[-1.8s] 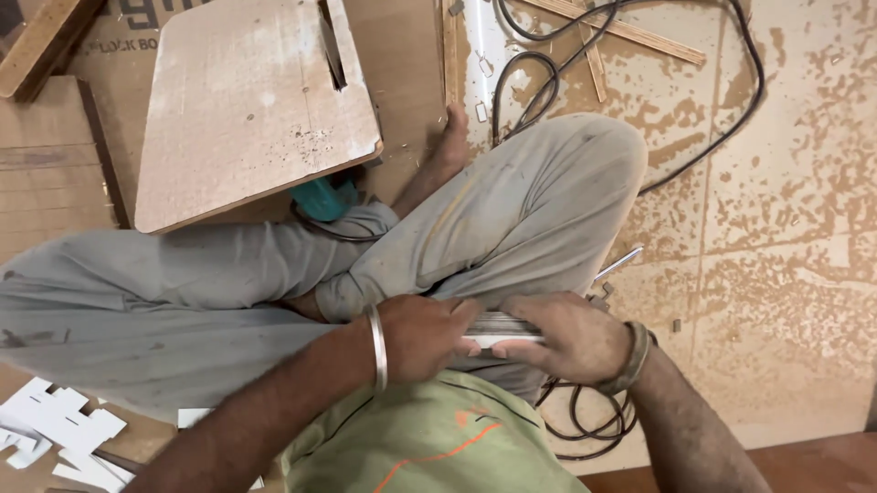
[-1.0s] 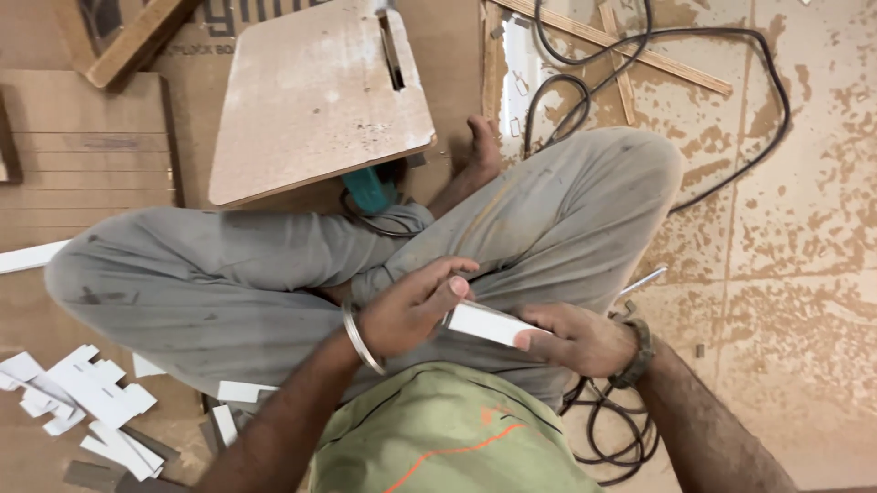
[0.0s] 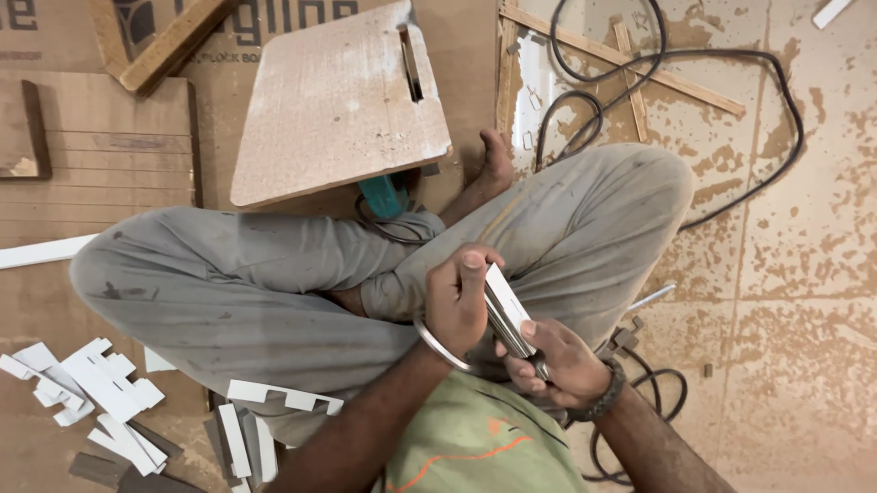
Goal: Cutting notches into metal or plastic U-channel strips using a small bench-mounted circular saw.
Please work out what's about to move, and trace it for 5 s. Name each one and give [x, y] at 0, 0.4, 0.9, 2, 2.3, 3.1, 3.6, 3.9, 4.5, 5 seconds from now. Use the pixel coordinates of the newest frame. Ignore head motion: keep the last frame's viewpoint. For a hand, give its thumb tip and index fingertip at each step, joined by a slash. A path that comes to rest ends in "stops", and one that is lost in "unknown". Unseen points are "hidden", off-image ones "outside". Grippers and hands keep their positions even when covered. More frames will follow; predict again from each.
stack of white laminate strips: [511, 315] [502, 315] [511, 310] outside outside outside outside outside stops
left hand: [473, 251]/[497, 267] [473, 248]/[487, 268] [480, 303]/[483, 262] outside [392, 4]/outside [397, 0]/outside [394, 3]/outside [393, 2]/outside outside outside
right hand: [526, 321]/[504, 350] [515, 319]/[494, 350] [535, 330]/[544, 328] outside outside outside outside outside outside outside

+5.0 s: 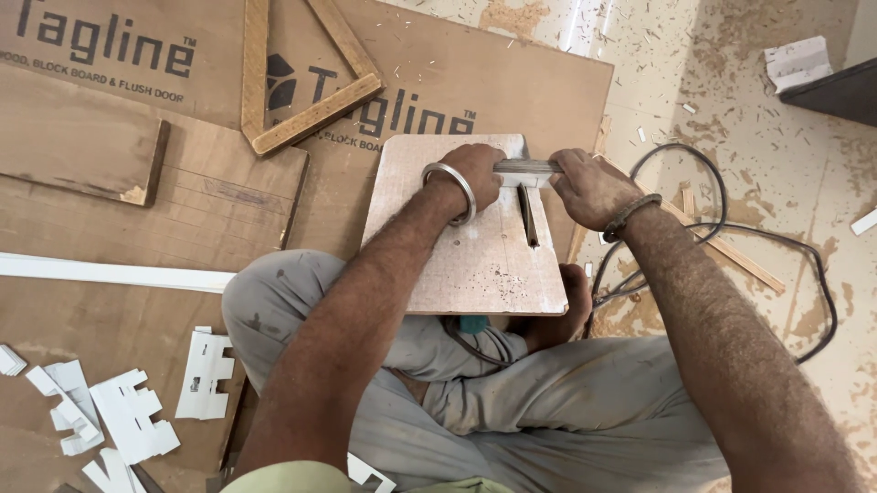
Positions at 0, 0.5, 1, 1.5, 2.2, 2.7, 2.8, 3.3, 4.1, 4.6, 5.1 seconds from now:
stack of white laminate strips: [525, 173] [526, 170] [527, 174] [530, 175] [531, 178] [532, 182] [532, 183] [533, 192] [547, 259] [545, 214] [511, 172]
left hand: [498, 180]/[500, 176] [500, 176]/[501, 170] [500, 181]/[504, 173] [501, 183]/[508, 169] [503, 186]/[504, 179] [504, 190]/[506, 180] [506, 191]/[508, 181] [509, 200]/[509, 192] [521, 265]/[519, 252] [517, 224]/[516, 202] [484, 182]/[479, 172]
right hand: [556, 178]/[560, 165] [557, 176]/[560, 164] [558, 180]/[560, 167] [559, 182]/[561, 170] [561, 185]/[562, 172] [562, 189]/[563, 175] [562, 190]/[563, 176] [565, 200]/[566, 185] [582, 270]/[581, 247] [585, 226]/[588, 212] [538, 181]/[542, 168]

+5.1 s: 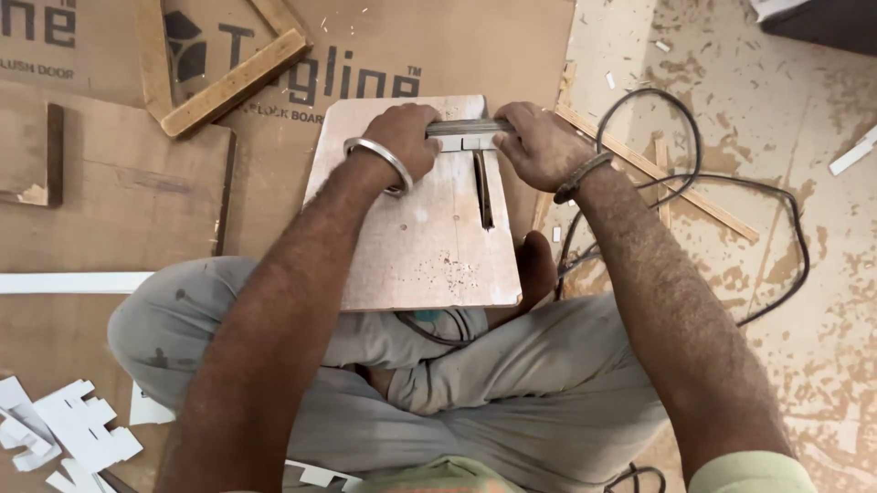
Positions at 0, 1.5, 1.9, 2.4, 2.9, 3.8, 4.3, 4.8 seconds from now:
stack of white laminate strips: [467, 134] [470, 150] [472, 150] [474, 155] [475, 157] [483, 175] [491, 237] [487, 132]
left hand: [438, 149]/[433, 138] [438, 161]/[439, 152] [438, 161]/[439, 157] [441, 165]/[443, 160] [442, 168]/[443, 162] [451, 187]/[451, 173] [453, 249]/[447, 237] [453, 137]/[452, 123]
right hand: [498, 142]/[502, 127] [504, 153]/[503, 136] [505, 154]/[504, 136] [509, 159]/[505, 140] [509, 162]/[507, 146] [521, 185]/[515, 164] [535, 246]/[530, 219] [525, 133]/[524, 117]

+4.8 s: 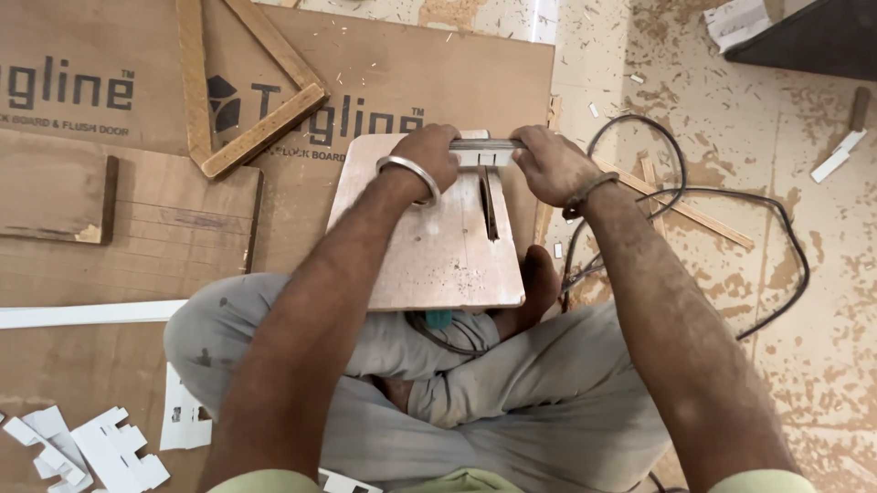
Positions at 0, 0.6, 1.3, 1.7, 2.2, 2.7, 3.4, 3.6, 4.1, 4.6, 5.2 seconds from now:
stack of white laminate strips: [485, 152] [480, 158] [486, 171] [489, 174] [494, 185] [501, 221] [500, 173] [487, 167] [488, 168] [490, 171] [492, 175]
left hand: [454, 157]/[453, 146] [453, 166]/[455, 153] [457, 178]/[459, 172] [460, 181]/[463, 177] [465, 190]/[466, 184] [469, 227]/[470, 224] [467, 180]/[466, 171] [457, 173]/[460, 168] [461, 173]/[461, 169] [461, 178]/[462, 171] [463, 181]/[465, 178]
right hand: [519, 150]/[517, 137] [514, 162]/[513, 148] [520, 175]/[517, 161] [523, 181]/[521, 168] [527, 189]/[525, 178] [536, 227]/[534, 210] [532, 180]/[531, 165] [519, 170]/[517, 158] [519, 170]/[518, 160] [521, 174]/[518, 163] [521, 181]/[519, 167]

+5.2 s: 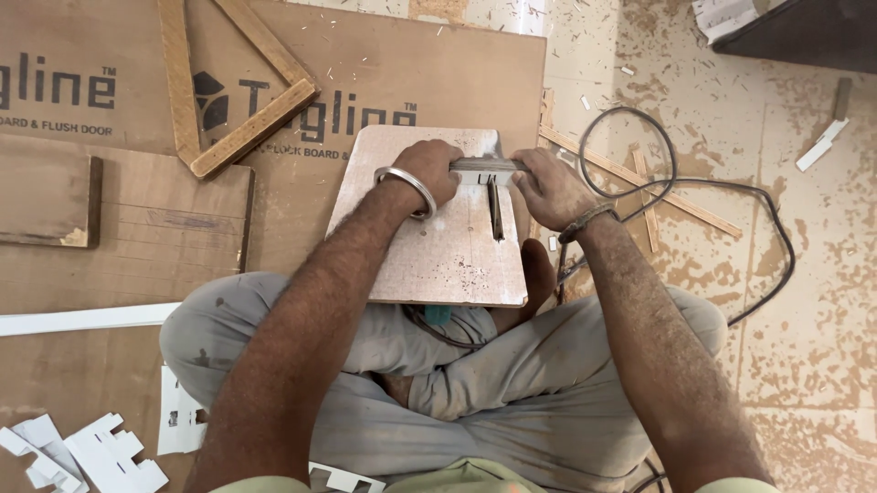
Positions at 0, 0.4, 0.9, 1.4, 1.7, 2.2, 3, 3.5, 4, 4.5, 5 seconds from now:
stack of white laminate strips: [486, 170] [488, 174] [491, 179] [495, 194] [498, 212] [498, 235] [499, 211] [498, 207] [496, 204] [496, 196] [490, 188]
left hand: [456, 177]/[458, 174] [460, 180]/[461, 176] [461, 186]/[461, 179] [465, 202]/[465, 193] [468, 219]/[466, 213] [468, 245]/[465, 231] [469, 216]/[466, 204] [468, 214]/[466, 200] [466, 211]/[465, 196] [463, 203]/[465, 188] [458, 196]/[461, 180]
right hand: [518, 176]/[515, 160] [520, 179]/[517, 165] [522, 185]/[518, 170] [527, 203]/[523, 186] [532, 220]/[530, 199] [535, 242]/[532, 221] [533, 218]/[530, 198] [530, 217]/[528, 197] [529, 214]/[527, 193] [525, 206]/[523, 187] [520, 197]/[518, 179]

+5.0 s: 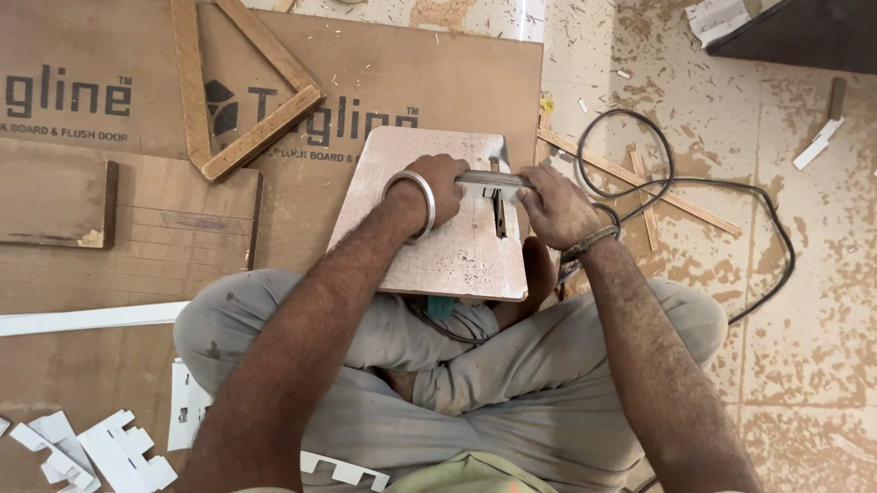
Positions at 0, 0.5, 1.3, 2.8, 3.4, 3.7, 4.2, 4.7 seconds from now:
left hand: [461, 192]/[463, 178] [454, 180]/[460, 163] [455, 174]/[459, 155] [457, 185]/[461, 170] [456, 189]/[460, 171] [456, 192]/[460, 175] stops
right hand: [522, 194]/[521, 176] [518, 183]/[517, 166] [517, 176]/[516, 161] [519, 187]/[517, 172] stops

